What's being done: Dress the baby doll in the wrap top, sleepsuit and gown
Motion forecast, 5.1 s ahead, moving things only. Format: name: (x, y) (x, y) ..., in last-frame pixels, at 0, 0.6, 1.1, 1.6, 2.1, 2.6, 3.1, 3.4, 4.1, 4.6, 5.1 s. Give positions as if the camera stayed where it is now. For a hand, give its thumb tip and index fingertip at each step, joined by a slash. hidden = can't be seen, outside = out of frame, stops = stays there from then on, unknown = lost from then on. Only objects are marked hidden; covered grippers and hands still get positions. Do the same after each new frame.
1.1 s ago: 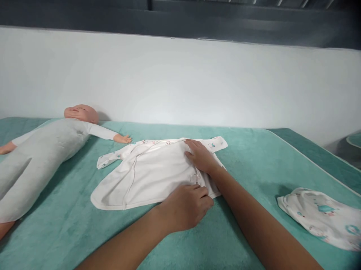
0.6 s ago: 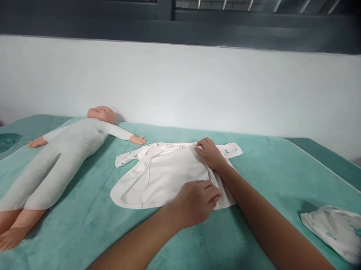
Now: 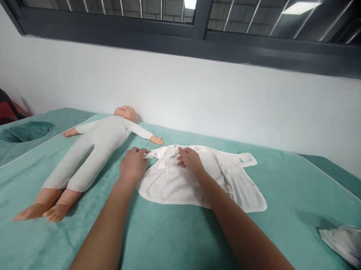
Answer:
white printed wrap top: (195, 178) (196, 178) (198, 177) (197, 177) (198, 177) (198, 177) (197, 176) (198, 174) (201, 178) (201, 182) (196, 176)
left hand: (146, 158)/(149, 154) (162, 157)/(163, 155) (167, 161)/(165, 160) (163, 162)/(162, 157) (161, 158)/(159, 153) (173, 164)/(172, 156) (177, 180)/(179, 163) (180, 198)/(183, 186) (163, 201)/(166, 203) (165, 202)/(165, 206) (193, 168)/(190, 161)
right hand: (180, 150)/(180, 157) (182, 158)/(177, 154) (180, 158)/(177, 146) (177, 146)/(179, 150) (181, 147)/(180, 145) (181, 149)/(175, 144) (178, 155)/(179, 143) (186, 181)/(185, 165) (239, 213)/(230, 209) (234, 218)/(240, 225) (193, 166)/(195, 156)

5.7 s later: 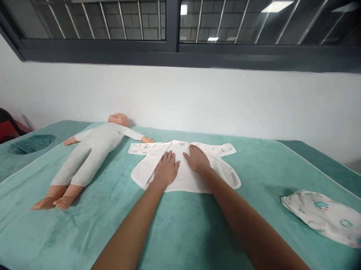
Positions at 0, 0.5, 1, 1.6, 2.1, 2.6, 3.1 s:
right hand: (185, 153)/(189, 147) (184, 152)/(189, 145) (185, 145)/(187, 144) (175, 152)/(175, 145) (171, 156)/(166, 149) (172, 152)/(169, 144) (171, 157)/(167, 145)

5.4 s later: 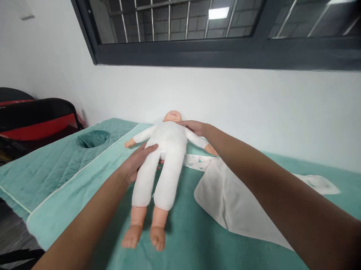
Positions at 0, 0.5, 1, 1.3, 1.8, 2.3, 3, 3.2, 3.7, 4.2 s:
baby doll: (167, 144) (273, 171) (279, 185) (275, 184) (286, 181) (292, 181) (285, 184) (283, 183) (270, 184) (255, 185)
white printed wrap top: (243, 197) (243, 197) (243, 197) (243, 197) (239, 205) (238, 201) (242, 200) (240, 200) (240, 199) (230, 199)
left hand: (161, 145)/(163, 145) (295, 185)/(263, 171) (293, 195)/(263, 185) (255, 179)/(253, 186) (237, 186)/(241, 182) (219, 169)/(219, 169) (224, 164)/(223, 167) (228, 165)/(227, 169) (229, 164)/(229, 168) (237, 160)/(237, 163)

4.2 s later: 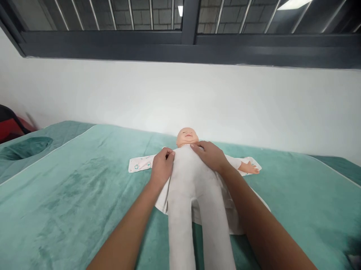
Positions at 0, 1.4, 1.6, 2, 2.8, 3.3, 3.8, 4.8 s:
baby doll: (192, 174) (188, 173) (188, 173) (189, 174) (189, 176) (192, 163) (189, 162) (187, 162)
white printed wrap top: (168, 191) (162, 190) (163, 192) (162, 197) (196, 204) (232, 202) (226, 200) (282, 198)
left hand: (173, 153)/(175, 156) (166, 161)/(167, 158) (171, 160)/(170, 164) (170, 156)/(166, 165) (182, 172)/(180, 184) (230, 170)/(231, 164) (220, 163)/(226, 159) (221, 159)/(219, 152)
right hand: (193, 145)/(193, 149) (207, 166)/(205, 162) (206, 165)/(206, 160) (207, 167)/(206, 161) (205, 166)/(202, 170) (249, 160)/(244, 164) (234, 167)/(230, 165) (256, 152)/(246, 154)

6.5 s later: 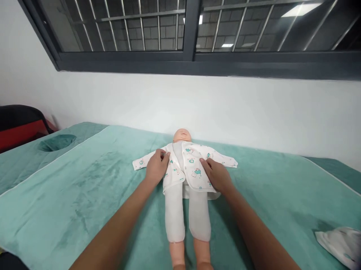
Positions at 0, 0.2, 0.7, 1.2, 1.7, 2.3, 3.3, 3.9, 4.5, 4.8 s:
left hand: (168, 154)/(167, 155) (168, 157)/(168, 162) (170, 148)/(171, 152) (184, 144)/(184, 152) (182, 144)/(185, 143) (193, 166)/(191, 162) (195, 167)/(196, 166) (146, 160)/(149, 151) (132, 156)/(134, 153) (130, 157)/(132, 155)
right hand: (201, 160)/(205, 171) (200, 164)/(204, 176) (212, 162)/(214, 172) (190, 148)/(195, 155) (189, 143)/(183, 144) (190, 145)/(185, 143) (193, 142)/(191, 141) (233, 163)/(235, 165) (245, 159)/(244, 159) (237, 162)/(239, 156)

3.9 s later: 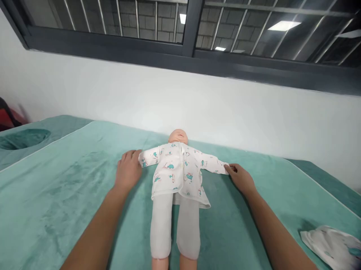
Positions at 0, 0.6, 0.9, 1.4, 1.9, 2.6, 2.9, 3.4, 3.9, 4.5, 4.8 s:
white printed wrap top: (179, 170) (180, 170) (180, 170) (178, 170) (178, 169) (184, 196) stops
white printed baby pants: (334, 249) (334, 249) (334, 249) (334, 249) (334, 249) (255, 231) (197, 217) (138, 235) (141, 208) (139, 237) (129, 261)
left hand: (137, 162)/(141, 152) (122, 157)/(124, 153) (119, 158)/(121, 155) (120, 158)/(116, 152) (116, 174)/(121, 163) (197, 238)/(202, 216) outside/(189, 207) (139, 251)/(149, 250) (100, 215)/(90, 194) outside/(108, 219) unknown
right hand: (227, 165)/(228, 166) (238, 161)/(237, 161) (230, 164)/(233, 157) (228, 164)/(231, 158) (239, 188)/(241, 179) unknown

